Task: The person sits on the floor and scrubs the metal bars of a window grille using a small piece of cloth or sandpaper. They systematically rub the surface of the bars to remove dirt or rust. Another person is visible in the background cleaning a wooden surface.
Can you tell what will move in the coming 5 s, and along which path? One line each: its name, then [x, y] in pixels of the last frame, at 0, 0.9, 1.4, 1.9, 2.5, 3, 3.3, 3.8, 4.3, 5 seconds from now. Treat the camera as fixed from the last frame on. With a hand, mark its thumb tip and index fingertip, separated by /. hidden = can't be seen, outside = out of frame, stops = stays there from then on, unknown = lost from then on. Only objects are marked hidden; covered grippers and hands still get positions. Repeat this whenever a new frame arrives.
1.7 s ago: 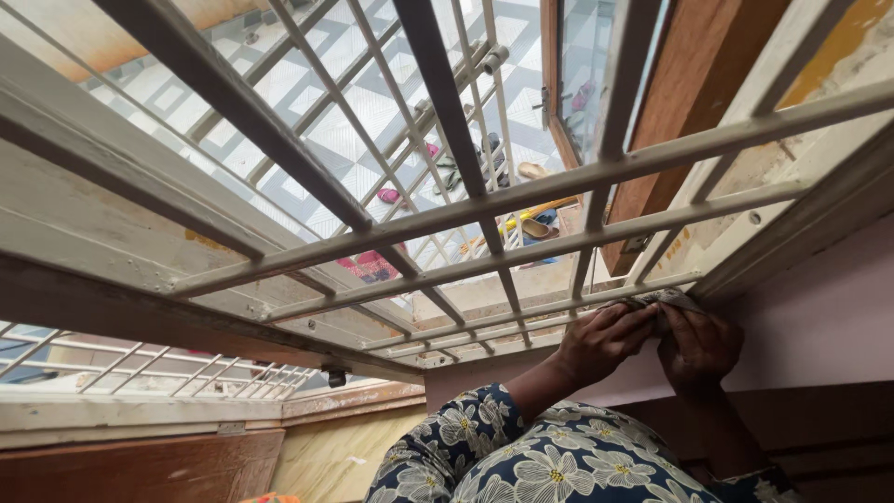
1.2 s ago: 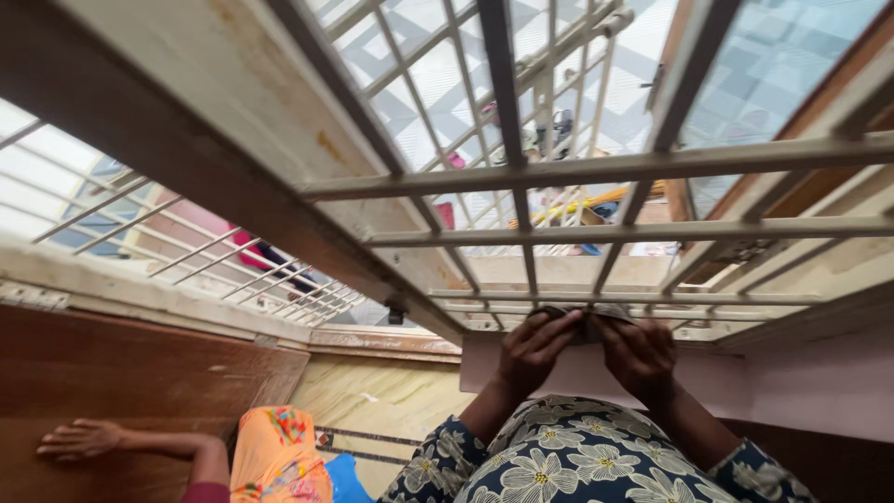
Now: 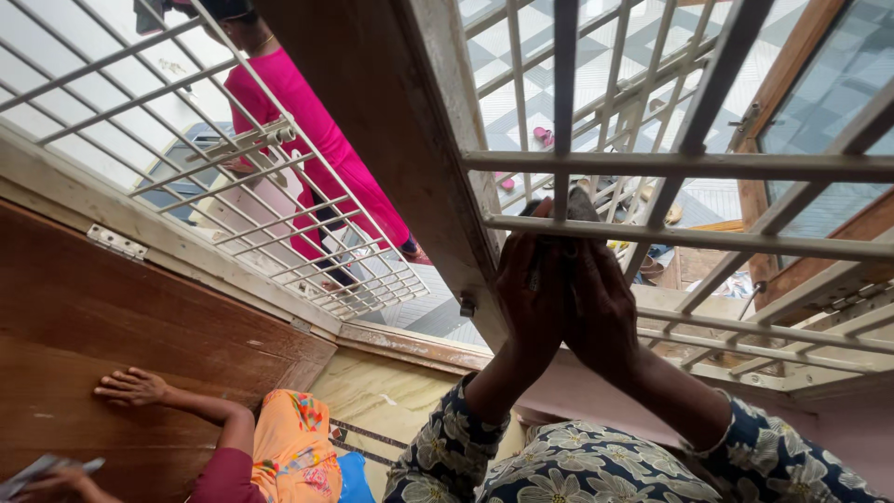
dark grey cleaning cloth: [573, 210] [617, 273] [608, 279] [682, 322] [703, 286] [818, 311] [850, 249] [808, 334] outside outside
left hand: [554, 244]/[546, 210] [622, 330]/[589, 272] [683, 367]/[608, 272] [619, 318]/[617, 295] [712, 347]/[690, 278] [827, 390]/[786, 284] outside/[858, 253] [850, 466]/[799, 338] outside outside
right hand: [559, 280]/[576, 231] [614, 314]/[639, 270] [615, 322]/[632, 275] [684, 363]/[734, 330] [705, 343]/[716, 304] [827, 359]/outside [812, 334]/[880, 271] [797, 396]/[825, 344] outside outside

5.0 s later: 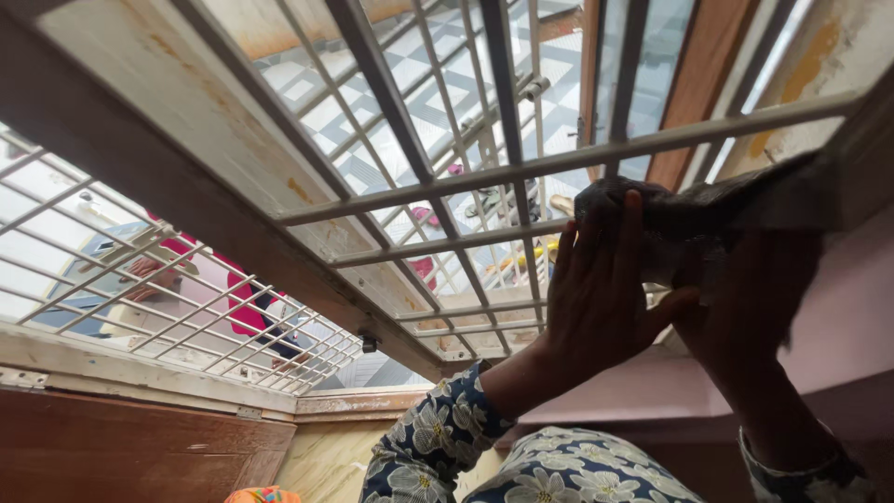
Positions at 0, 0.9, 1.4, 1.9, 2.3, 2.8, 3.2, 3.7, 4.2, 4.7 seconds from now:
dark grey cleaning cloth: [687, 221] [378, 273] [560, 262] [680, 228] [530, 261] [374, 274] [458, 265] [712, 225] [628, 309] [656, 275]
left hand: [688, 301]/[632, 213] [359, 308]/[333, 278] [516, 260]/[525, 239] [631, 245]/[651, 215] [461, 264]/[468, 243] [314, 274]/[300, 263] [404, 272]/[412, 254] [661, 238]/[672, 216] [581, 310]/[567, 291] [615, 248]/[603, 212]
right hand: [685, 263]/[756, 207] [362, 307]/[344, 281] [587, 254]/[599, 252] [697, 237]/[736, 225] [565, 251]/[601, 246] [423, 269]/[416, 247] [507, 262]/[512, 244] [778, 228]/[780, 212] [675, 296]/[697, 281] [698, 237]/[721, 230]

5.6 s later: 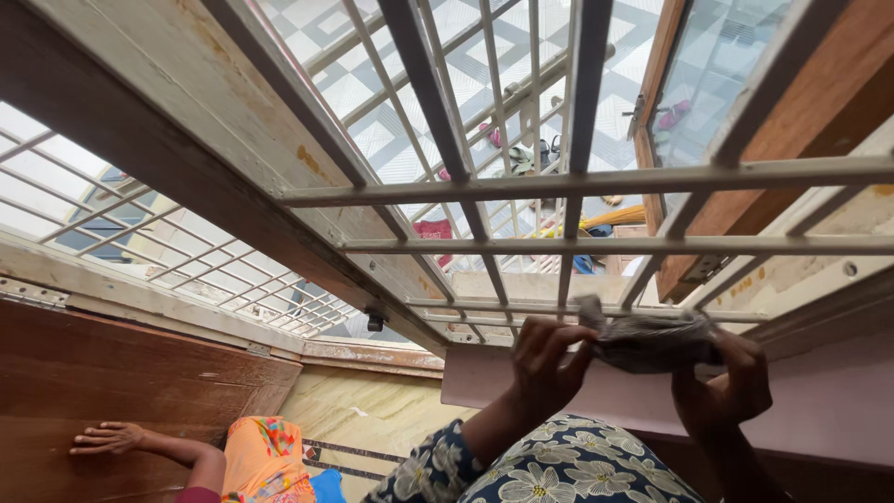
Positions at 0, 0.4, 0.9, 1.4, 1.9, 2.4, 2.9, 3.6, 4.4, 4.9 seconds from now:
dark grey cleaning cloth: [650, 340] [604, 267] [613, 294] [596, 333] [536, 285] [535, 299] [468, 349] [558, 339] [648, 331] [466, 341]
left hand: [598, 341]/[589, 335] [577, 286]/[546, 240] [582, 278]/[572, 270] [551, 336]/[546, 327] [505, 286]/[482, 250] [502, 275]/[499, 262] [455, 336]/[427, 330] [522, 324]/[534, 317] [630, 361]/[637, 353] [439, 352]/[449, 342]
right hand: [680, 333]/[713, 327] [657, 265]/[695, 233] [634, 281]/[655, 269] [626, 333]/[637, 319] [580, 268]/[599, 244] [558, 277]/[571, 264] [519, 349]/[509, 336] [608, 340]/[590, 327] [657, 348]/[666, 339] [500, 346]/[480, 334]

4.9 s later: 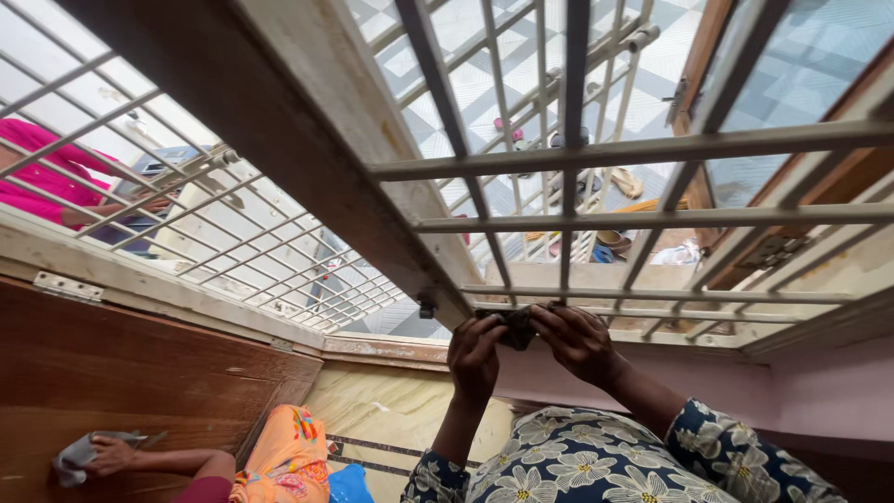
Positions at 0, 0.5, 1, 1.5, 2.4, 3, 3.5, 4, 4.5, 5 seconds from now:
dark grey cleaning cloth: [517, 326] [521, 323] [680, 342] [662, 334] [658, 345] [646, 346] [586, 329] [618, 335] [618, 335] [606, 345]
left hand: [489, 337]/[501, 326] [505, 327]/[512, 317] [654, 356]/[647, 344] [657, 331]/[648, 317] [649, 339]/[643, 320] [630, 361]/[623, 354] [570, 341]/[562, 324] [611, 345]/[583, 316] [612, 332]/[614, 325] [602, 339]/[594, 334]
right hand: [551, 332]/[532, 318] [544, 329]/[529, 316] [718, 344]/[726, 331] [674, 331]/[679, 311] [673, 336]/[675, 323] [650, 347]/[658, 324] [609, 352]/[610, 323] [633, 347]/[640, 323] [641, 341]/[639, 315] [614, 353]/[618, 323]

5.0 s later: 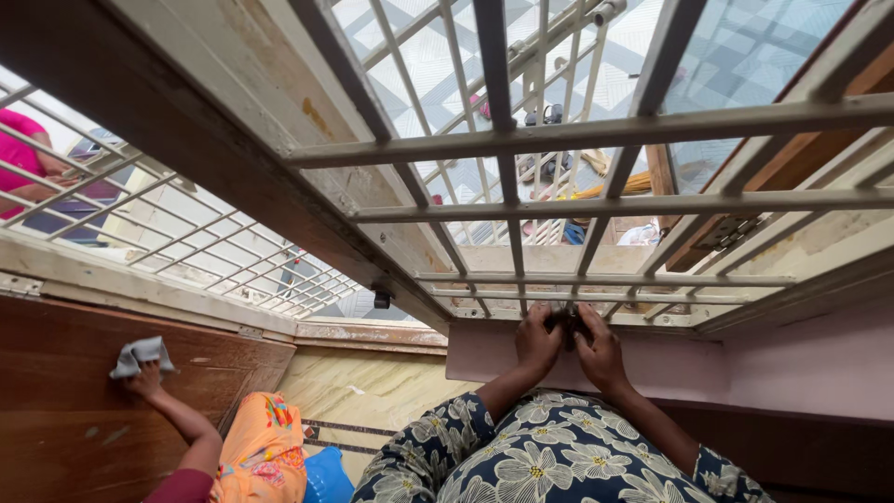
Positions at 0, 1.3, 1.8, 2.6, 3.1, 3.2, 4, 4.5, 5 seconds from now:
dark grey cleaning cloth: [567, 324] [642, 311] [614, 339] [586, 312] [581, 354] [560, 345] [545, 319] [523, 332] [503, 308]
left hand: [562, 319]/[556, 314] [618, 305]/[611, 303] [581, 345]/[577, 345] [565, 307]/[561, 288] [546, 345]/[544, 335] [522, 332]/[520, 325] [526, 311]/[517, 302] [492, 332]/[479, 320] [479, 301]/[468, 287]
right hand: [575, 332]/[580, 303] [665, 306]/[678, 306] [650, 354]/[661, 333] [606, 303]/[620, 303] [601, 340]/[611, 334] [594, 336]/[601, 322] [560, 320]/[572, 308] [565, 329]/[561, 322] [517, 307]/[515, 309]

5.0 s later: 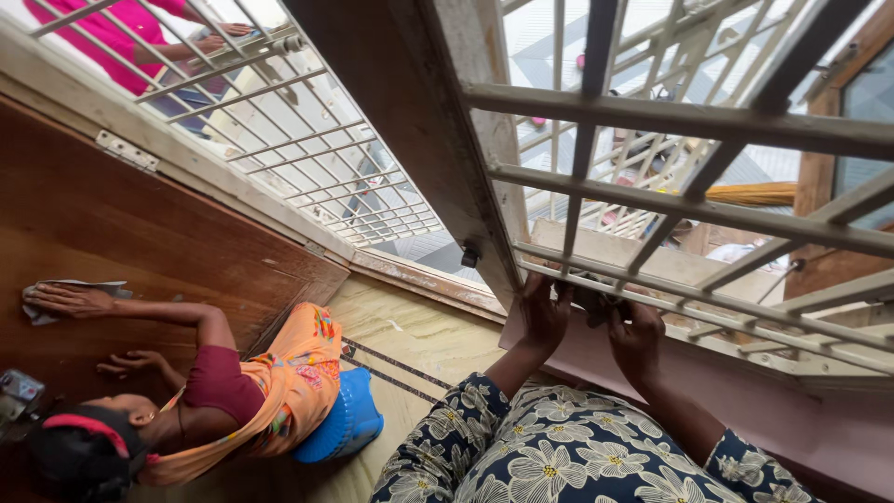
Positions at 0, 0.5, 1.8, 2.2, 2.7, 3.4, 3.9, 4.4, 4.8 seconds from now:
dark grey cleaning cloth: [592, 300] [588, 302] [623, 297] [813, 359] [832, 363] [537, 293] [588, 301] [810, 364] outside
left hand: [569, 285]/[561, 269] [570, 296]/[559, 277] [586, 290]/[597, 281] [757, 340]/[794, 338] [790, 362]/[833, 353] [509, 287]/[522, 267] [580, 303]/[589, 283] [794, 367]/[822, 350] outside
right hand: [607, 303]/[603, 304] [607, 314]/[614, 299] [662, 319]/[654, 297] [833, 381]/[841, 359] [819, 371]/[858, 357] [565, 299]/[547, 274] [607, 309]/[603, 293] [822, 369]/[828, 361] outside

